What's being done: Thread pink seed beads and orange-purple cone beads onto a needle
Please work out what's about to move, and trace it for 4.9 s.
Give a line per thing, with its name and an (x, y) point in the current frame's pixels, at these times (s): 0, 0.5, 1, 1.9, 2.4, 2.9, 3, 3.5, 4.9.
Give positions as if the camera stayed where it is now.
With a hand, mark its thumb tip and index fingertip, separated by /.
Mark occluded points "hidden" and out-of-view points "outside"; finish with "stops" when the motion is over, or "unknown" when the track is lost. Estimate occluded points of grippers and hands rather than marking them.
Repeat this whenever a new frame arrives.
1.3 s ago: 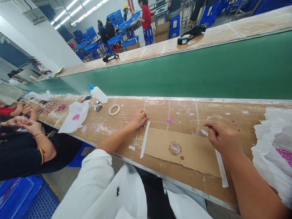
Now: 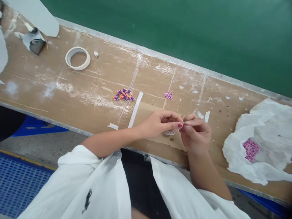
thin needle: hidden hidden hidden (176, 136) (189, 130) (185, 131) (185, 131) (182, 132) hidden
orange-purple cone bead: (181, 127) (184, 130) (182, 133) (173, 111) (175, 120) (180, 129) (180, 129) (178, 130) hidden
left hand: (191, 127)/(181, 127) (190, 132)/(180, 133) (185, 134)/(177, 135) (184, 118)/(175, 114) (188, 122)/(177, 120) (194, 134)/(179, 130) (194, 134)/(179, 131) (194, 136)/(178, 131) (131, 101)/(131, 101)
right hand: (184, 127)/(187, 125) (182, 131)/(186, 129) (181, 133)/(183, 134) (178, 133)/(178, 138) (187, 130)/(188, 136) (182, 131)/(184, 138) (182, 131)/(183, 139) (180, 132)/(180, 139) (177, 109)/(174, 106)

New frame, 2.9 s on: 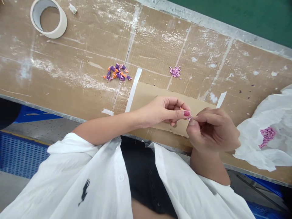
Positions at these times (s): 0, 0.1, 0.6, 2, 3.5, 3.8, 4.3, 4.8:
orange-purple cone bead: hidden hidden hidden hidden (185, 110) (187, 109) (192, 109) (192, 113)
left hand: (210, 121)/(186, 116) (210, 123)/(186, 117) (207, 125)/(183, 117) (125, 80)/(126, 82) (194, 115)/(184, 112) (201, 112)/(184, 114) (207, 113)/(184, 115) (205, 117)/(186, 118)
right hand: (189, 117)/(191, 126) (189, 117)/(190, 126) (186, 118)/(186, 126) (184, 90)/(180, 85) (193, 107)/(193, 109) (188, 109)/(188, 110) (186, 112)/(192, 112) (189, 114)/(194, 119)

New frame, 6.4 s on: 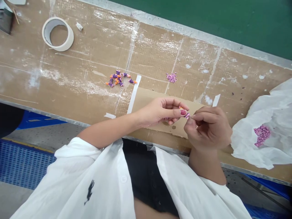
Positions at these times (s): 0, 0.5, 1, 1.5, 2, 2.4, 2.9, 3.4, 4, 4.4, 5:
orange-purple cone bead: (184, 113) (183, 114) (165, 96) hidden hidden hidden hidden hidden hidden hidden hidden
orange-purple cone bead: hidden hidden hidden hidden hidden (165, 78) (181, 105) (184, 107) (185, 107) (185, 108) (184, 111)
left hand: (196, 114)/(185, 112) (199, 115)/(182, 114) (180, 83)/(172, 95) (128, 86)/(131, 83) (131, 79)/(131, 81) (162, 78)/(161, 81) (191, 108)/(179, 107) (198, 113)/(181, 109) (199, 112)/(180, 111) (196, 110)/(179, 112) (187, 112)/(177, 114)
right hand: (186, 116)/(189, 122) (185, 116)/(183, 123) (195, 115)/(198, 116) (173, 96)/(173, 82) (181, 93)/(178, 90) (177, 90)/(174, 92) (191, 100)/(191, 102) (184, 109)/(185, 108) (186, 110)/(186, 112) (184, 110)/(186, 113) (182, 111)/(185, 115)

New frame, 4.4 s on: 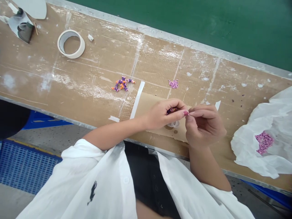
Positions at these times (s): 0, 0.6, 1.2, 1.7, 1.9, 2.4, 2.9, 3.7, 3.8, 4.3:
thin needle: hidden hidden (180, 125) (181, 124) (195, 116) (192, 117) (189, 116) (178, 120) hidden hidden
orange-purple cone bead: (187, 113) (186, 115) (180, 98) (178, 99) (182, 106) (185, 113) (184, 113) (169, 95) (166, 95) (164, 94)
left hand: (198, 115)/(181, 116) (189, 117)/(179, 118) (185, 99)/(185, 96) (186, 100)/(181, 96) (191, 106)/(184, 104) (196, 115)/(185, 110) (199, 119)/(183, 111) (171, 88)/(170, 91) (165, 83)/(168, 89) (159, 81)/(167, 87)
right hand: (186, 114)/(188, 118) (184, 116)/(187, 120) (181, 123)/(183, 128) (184, 122)/(183, 127) (192, 117)/(194, 121) (186, 118)/(189, 121) (185, 117)/(185, 118) (177, 122)/(177, 120) (168, 128)/(166, 121) (148, 142)/(147, 120)

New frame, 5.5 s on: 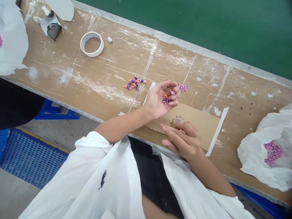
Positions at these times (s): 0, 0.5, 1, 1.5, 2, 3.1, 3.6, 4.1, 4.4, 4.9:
orange-purple cone bead: (172, 92) (159, 79) hidden hidden hidden hidden hidden hidden hidden hidden
orange-purple cone bead: hidden hidden hidden (175, 84) (180, 94) (172, 80) (186, 102) (197, 120) (201, 121) (201, 122)
left hand: (171, 81)/(174, 85) (160, 71)/(161, 69) (125, 49)/(126, 50) (175, 53)/(163, 81) (193, 91)/(175, 99) (188, 78)/(173, 78) (204, 104)/(189, 103) (210, 127)/(195, 123) (217, 128)/(197, 124) (218, 125)/(196, 125)
right hand: (159, 139)/(161, 123) (177, 127)/(173, 122) (142, 84)/(142, 83) (175, 87)/(173, 88) (180, 95)/(179, 96) (188, 92)/(187, 95) (200, 99)/(198, 103) (196, 121)/(197, 123) (196, 124)/(200, 124) (197, 124)/(202, 124)

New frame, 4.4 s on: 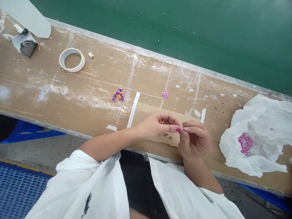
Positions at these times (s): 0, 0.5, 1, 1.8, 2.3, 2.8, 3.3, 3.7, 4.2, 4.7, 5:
thin needle: hidden hidden hidden (175, 132) (173, 131) (180, 127) (179, 127) (178, 126) (184, 118) hidden hidden
orange-purple cone bead: (180, 129) (181, 129) (180, 129) (169, 111) (170, 113) (174, 123) (175, 124) (174, 123) (172, 118) hidden hidden
left hand: (192, 136)/(179, 131) (193, 133)/(178, 132) (191, 129)/(178, 132) (176, 112)/(172, 110) (182, 116)/(170, 114) (188, 122)/(172, 121) (190, 125)/(171, 121) (189, 124)/(170, 120) (183, 118)/(171, 115) (150, 93)/(145, 111) (165, 121)/(159, 127)
right hand: (178, 131)/(181, 131) (179, 130)/(183, 131) (179, 129)/(182, 131) (178, 132)/(178, 136) (175, 131)/(177, 136) (178, 127)/(181, 134) (179, 128)/(179, 135) (176, 126)/(177, 133) (181, 121)/(183, 124) (125, 95)/(131, 94) (121, 103)/(127, 101)

